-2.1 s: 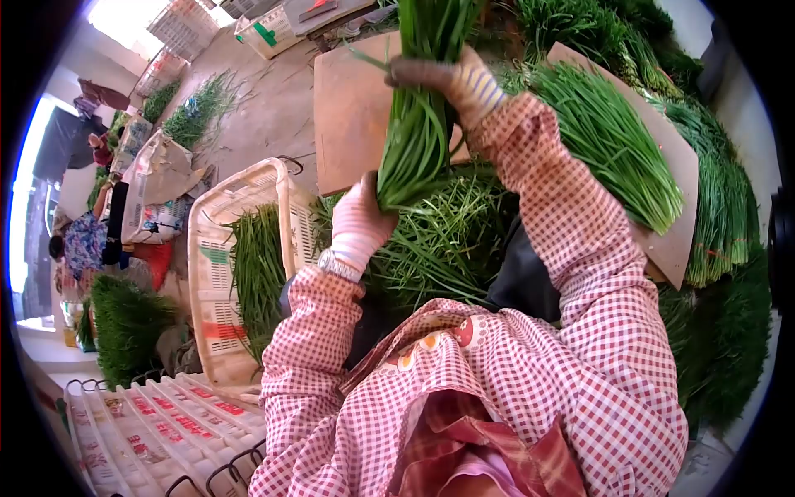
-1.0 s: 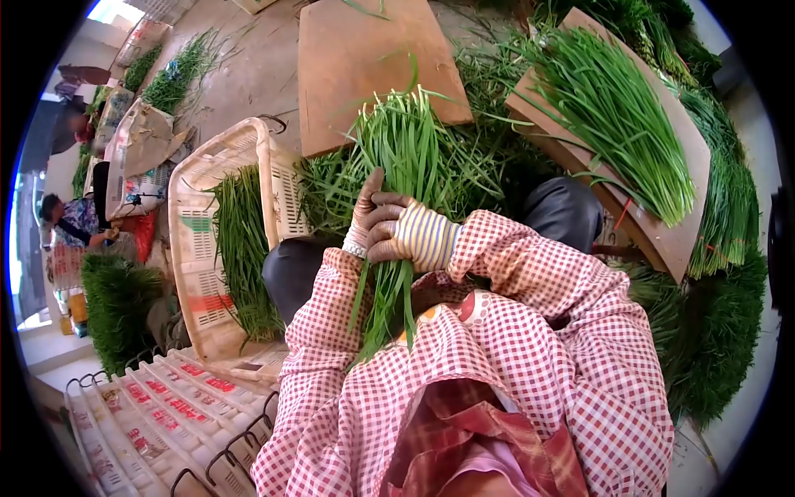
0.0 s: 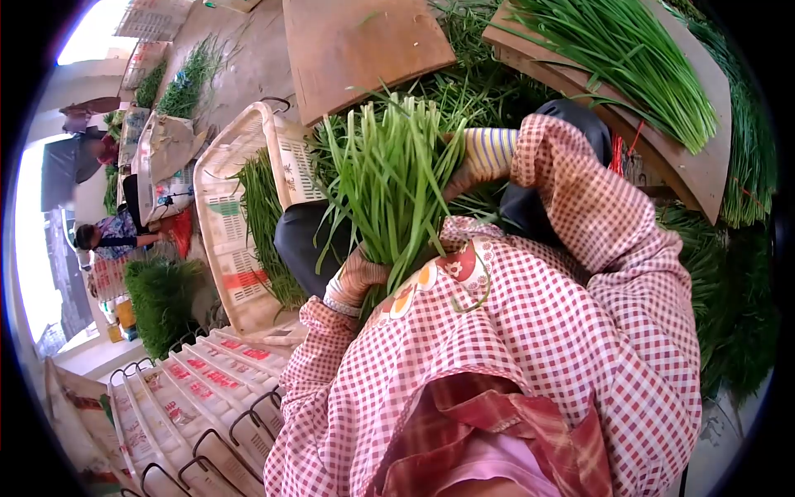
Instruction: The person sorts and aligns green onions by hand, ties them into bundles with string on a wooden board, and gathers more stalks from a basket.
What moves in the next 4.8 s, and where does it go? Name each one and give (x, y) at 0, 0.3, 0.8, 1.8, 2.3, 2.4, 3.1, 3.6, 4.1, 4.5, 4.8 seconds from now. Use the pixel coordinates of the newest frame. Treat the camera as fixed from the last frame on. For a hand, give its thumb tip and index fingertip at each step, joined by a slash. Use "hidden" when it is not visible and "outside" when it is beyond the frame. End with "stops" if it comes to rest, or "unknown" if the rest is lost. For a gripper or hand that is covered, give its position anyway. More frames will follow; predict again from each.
bunch of green onions: (395, 199) (402, 198) (394, 192) (413, 190) (448, 231) (447, 231) (429, 224) (422, 202) (424, 203) (407, 202) (408, 200)
handful of loose green leaves: hidden hidden hidden (426, 73) (396, 202) (399, 204) (353, 122) (411, 85) (399, 84) (389, 101) (381, 107)
left hand: (400, 276)/(404, 234) (418, 268)/(418, 228) (408, 242)/(419, 224) (405, 224)/(419, 219) (424, 262)/(433, 234) (419, 258)/(430, 236) (405, 267)/(414, 236) (404, 289)/(416, 248) (412, 273)/(410, 244) (402, 266)/(400, 238) (411, 265)/(403, 241)
right hand: (434, 190)/(393, 171) (461, 80)/(456, 83) (416, 170)/(422, 154) (433, 96)/(423, 86) (424, 222)/(416, 191) (424, 216)/(417, 200) (373, 156)/(357, 145) (425, 91)/(416, 106) (401, 124)/(399, 106) (423, 146)/(402, 102) (419, 163)/(398, 116)

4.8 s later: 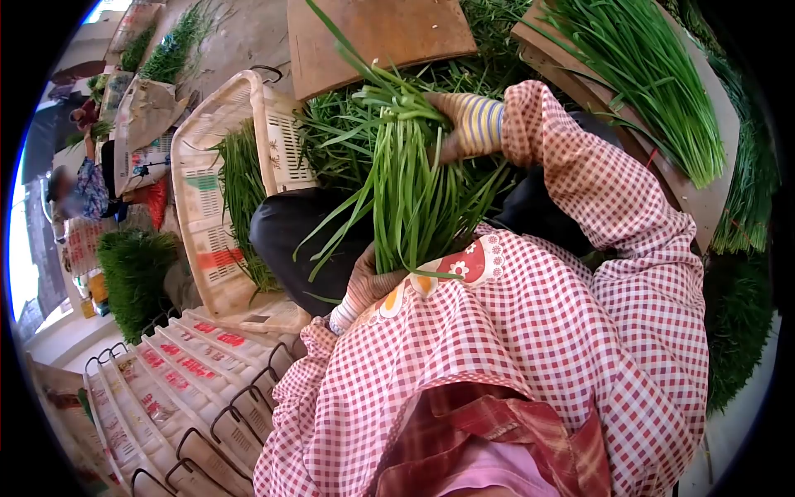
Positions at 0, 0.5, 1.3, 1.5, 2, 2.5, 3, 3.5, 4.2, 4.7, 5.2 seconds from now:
bunch of green onions: (412, 199) (425, 205) (378, 200) (384, 201) (394, 204) (395, 204) (385, 200) (403, 212) (422, 217) (413, 220) (412, 219)
handful of loose green leaves: (395, 94) (454, 13) (492, 48) (460, 81) (426, 118) (459, 52) (457, 108) hidden hidden hidden hidden
left hand: (409, 268)/(400, 239) (411, 274)/(405, 242) (363, 288)/(372, 279) (356, 283)/(369, 284) (383, 271)/(393, 255) (387, 274)/(392, 248) (399, 266)/(393, 241) (405, 273)/(395, 242) (410, 285)/(403, 238) (415, 273)/(414, 239) (405, 280)/(408, 253)
right hand: (431, 163)/(410, 106) (460, 41)/(457, 24) (469, 69)/(463, 69) (457, 121)/(437, 95) (438, 187)/(424, 153) (464, 47)/(450, 51) (452, 151)/(448, 135) (423, 166)/(403, 121) (445, 196)/(410, 138) (432, 201)/(411, 187) (425, 104)/(430, 100)

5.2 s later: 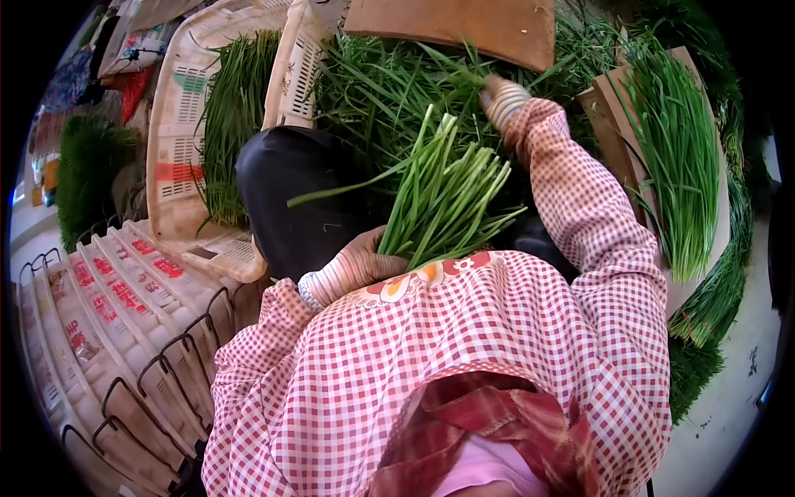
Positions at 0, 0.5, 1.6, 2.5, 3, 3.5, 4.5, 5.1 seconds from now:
bunch of green onions: (437, 205) (441, 220) (330, 190) (463, 250) (472, 261) outside outside outside
left hand: (411, 266)/(416, 237) (412, 274)/(417, 241) (335, 272)/(354, 242) (412, 288)/(441, 255) (376, 290)/(404, 175) (425, 373)/(486, 289) (524, 45)/outside outside
right hand: (479, 94)/(484, 92) (394, 148)/(380, 127) (509, 125)/(516, 71) (517, 246)/(488, 155) (717, 203)/(684, 159) unknown

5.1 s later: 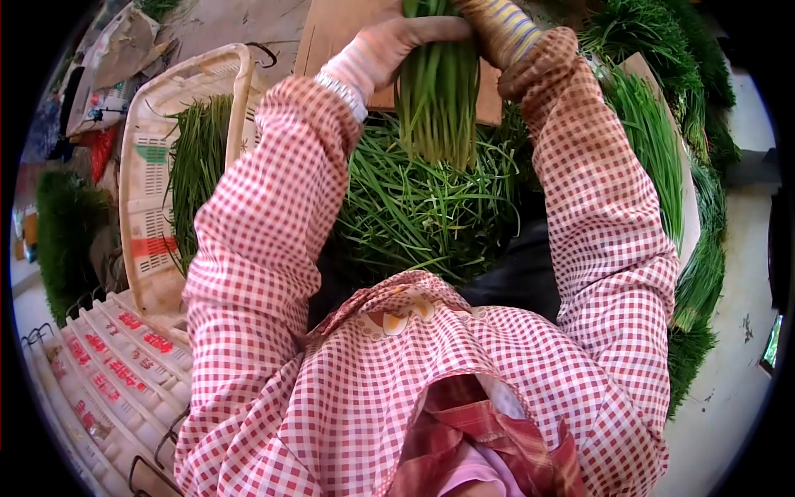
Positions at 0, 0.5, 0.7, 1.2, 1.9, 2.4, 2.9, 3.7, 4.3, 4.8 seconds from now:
bunch of green onions: (439, 68) (415, 148) (359, 130) (212, 164) (176, 190) (308, 252) (375, 127) (419, 33) (478, 233) (650, 246)
left hand: (458, 31)/(461, 30) (407, 110)/(418, 101) (355, 97)/(364, 85) (276, 142)/(235, 111) (129, 179)/(144, 157) (231, 236)/(266, 148) (403, 173)/(423, 145) (459, 221)/(458, 172) (452, 222)/(498, 189) (662, 205)/(664, 205)
right hand: outside (428, 85)/(422, 67) (499, 207)/(508, 161) (446, 292)/(445, 276) (437, 276)/(446, 238) (560, 316)/(524, 161) (424, 270)/(453, 192) (472, 144)/(492, 95) (516, 317)/(534, 286) (636, 310)/(651, 287)

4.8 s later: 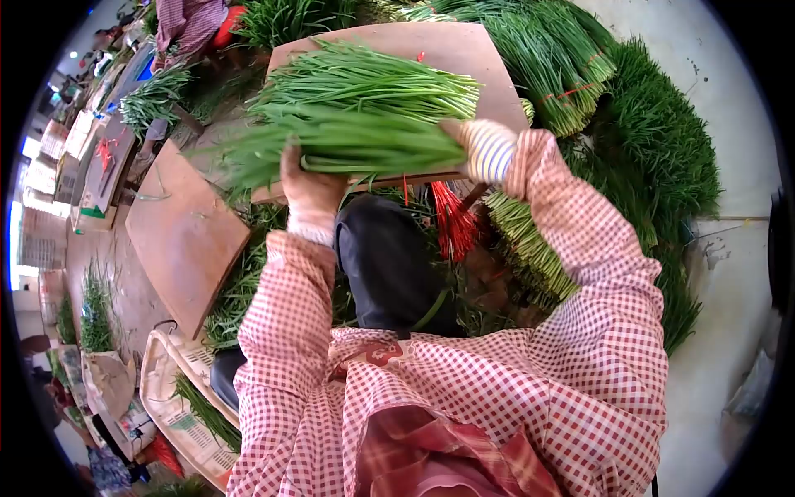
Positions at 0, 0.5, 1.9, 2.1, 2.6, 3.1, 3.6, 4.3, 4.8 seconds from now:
bunch of green onions: (354, 143) (369, 108) (382, 94) (375, 94) (358, 101) (370, 97) (369, 97) (360, 98) (370, 100)
left hand: (286, 140)/(312, 120) (362, 114)/(335, 57) (411, 137)/(427, 84) (414, 135)/(425, 83) (413, 133)/(424, 78) (414, 137)/(425, 81) (414, 139)/(423, 82) (418, 128)/(412, 66) (410, 107)/(417, 49)
right hand: (453, 166)/(440, 134) (453, 122)/(440, 90) (483, 82)/(489, 71) (444, 83)/(450, 68) (464, 72)/(461, 68) (510, 87)/(507, 80) (441, 57)/(453, 52) (428, 119)/(420, 87) (434, 123)/(425, 80)

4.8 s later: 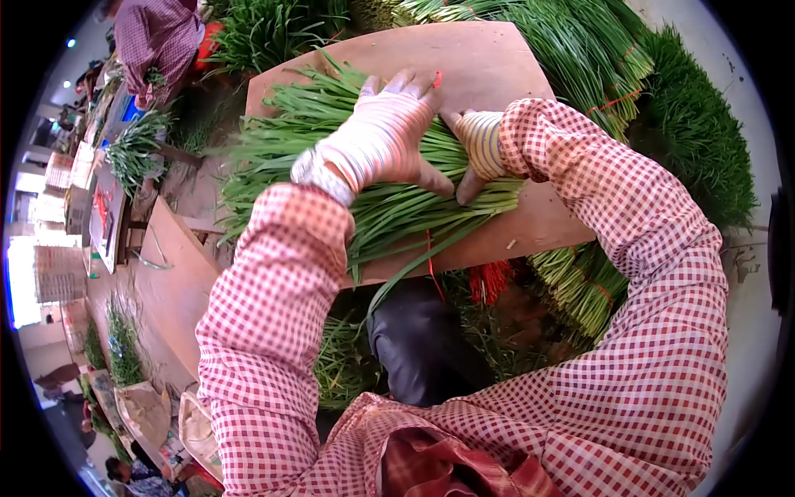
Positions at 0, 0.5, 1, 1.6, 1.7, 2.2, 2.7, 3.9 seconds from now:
bunch of green onions: (379, 168) (383, 181) (384, 180) (378, 181) (378, 183) (363, 186) (350, 184) (366, 191)
red tying string: (430, 255) (430, 255) (430, 255) (431, 105) (433, 104) (440, 115) (424, 141) (427, 132)
left hand: (436, 181)/(439, 84) (437, 192)/(433, 120) (432, 197)/(434, 115) (427, 196)/(420, 127) (427, 196)/(421, 128) (430, 198)/(412, 133) (435, 189)/(423, 120) (433, 193)/(428, 132)
right hand: (469, 199)/(451, 121) (471, 201)/(445, 116) (475, 198)/(442, 121) (418, 89)/(429, 75) (422, 82)/(431, 73) (450, 95)/(450, 99) (362, 131)/(362, 115) (439, 251)/(436, 241)

